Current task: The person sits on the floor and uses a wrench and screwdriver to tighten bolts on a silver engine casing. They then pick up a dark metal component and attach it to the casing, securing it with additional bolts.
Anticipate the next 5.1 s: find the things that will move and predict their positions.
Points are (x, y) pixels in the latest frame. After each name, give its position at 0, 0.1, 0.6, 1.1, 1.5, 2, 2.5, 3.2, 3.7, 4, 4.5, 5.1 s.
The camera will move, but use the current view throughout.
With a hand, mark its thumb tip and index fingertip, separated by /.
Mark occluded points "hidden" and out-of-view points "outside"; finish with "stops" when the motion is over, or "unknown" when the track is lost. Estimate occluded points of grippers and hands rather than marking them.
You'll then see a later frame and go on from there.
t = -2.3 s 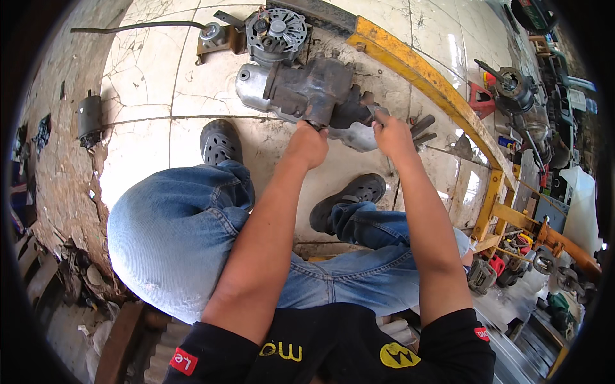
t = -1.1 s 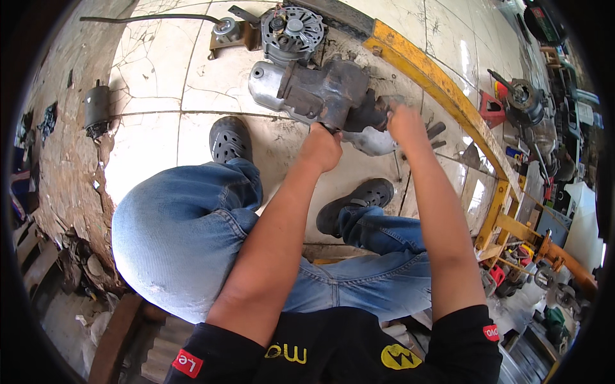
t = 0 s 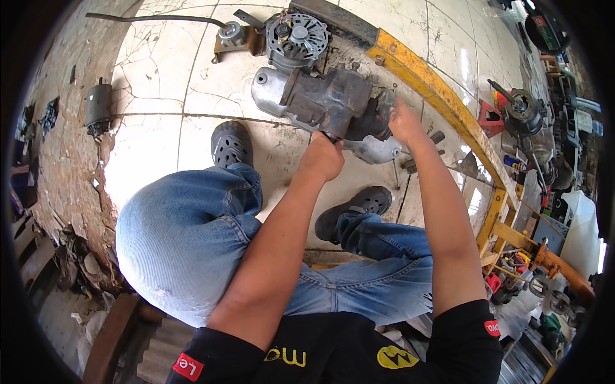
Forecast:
metal scraper: (392, 117) (392, 117) (394, 136) (390, 135) (376, 136) (384, 132) (393, 149) (384, 142) (380, 142) (377, 136) (393, 144) (377, 137)
right hand: (393, 110)/(395, 105) (393, 110)/(397, 105) (389, 119)/(389, 120) (388, 118)/(383, 117) (374, 120)/(376, 116) (383, 113)/(379, 116) (389, 127)/(387, 132) (379, 123)/(376, 119) (376, 122)/(374, 120) (374, 115)/(372, 116) (391, 129)/(400, 120) (377, 125)/(380, 126)

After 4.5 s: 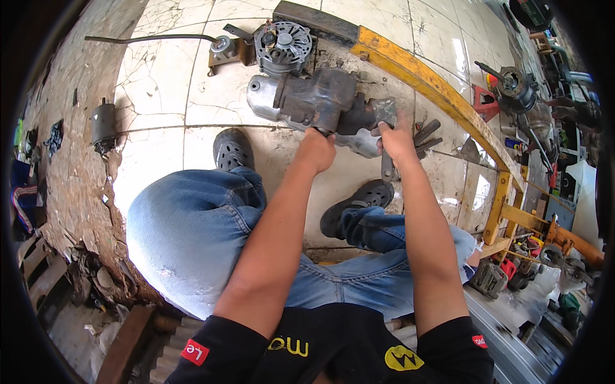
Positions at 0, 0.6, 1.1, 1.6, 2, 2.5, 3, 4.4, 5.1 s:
metal scraper: (386, 134) (371, 130) (373, 130) (370, 126) (371, 123) (369, 129) (366, 135) (376, 142) (368, 142)
right hand: (382, 120)/(390, 111) (369, 118)/(373, 120) (369, 116)/(376, 117) (366, 112)/(371, 115) (366, 110)/(371, 111) (366, 118)/(373, 119) (365, 120)/(370, 123) (375, 125)/(377, 130) (371, 122)/(376, 127)

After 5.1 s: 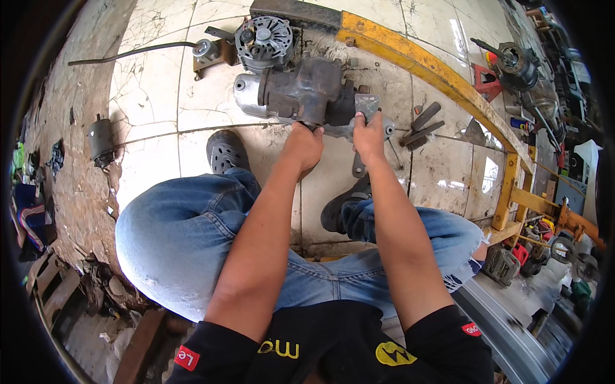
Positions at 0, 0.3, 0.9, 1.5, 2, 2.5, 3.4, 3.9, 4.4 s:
metal scraper: (363, 131) (377, 130) (368, 131) (368, 130) (373, 120) (376, 122) (371, 125) stops

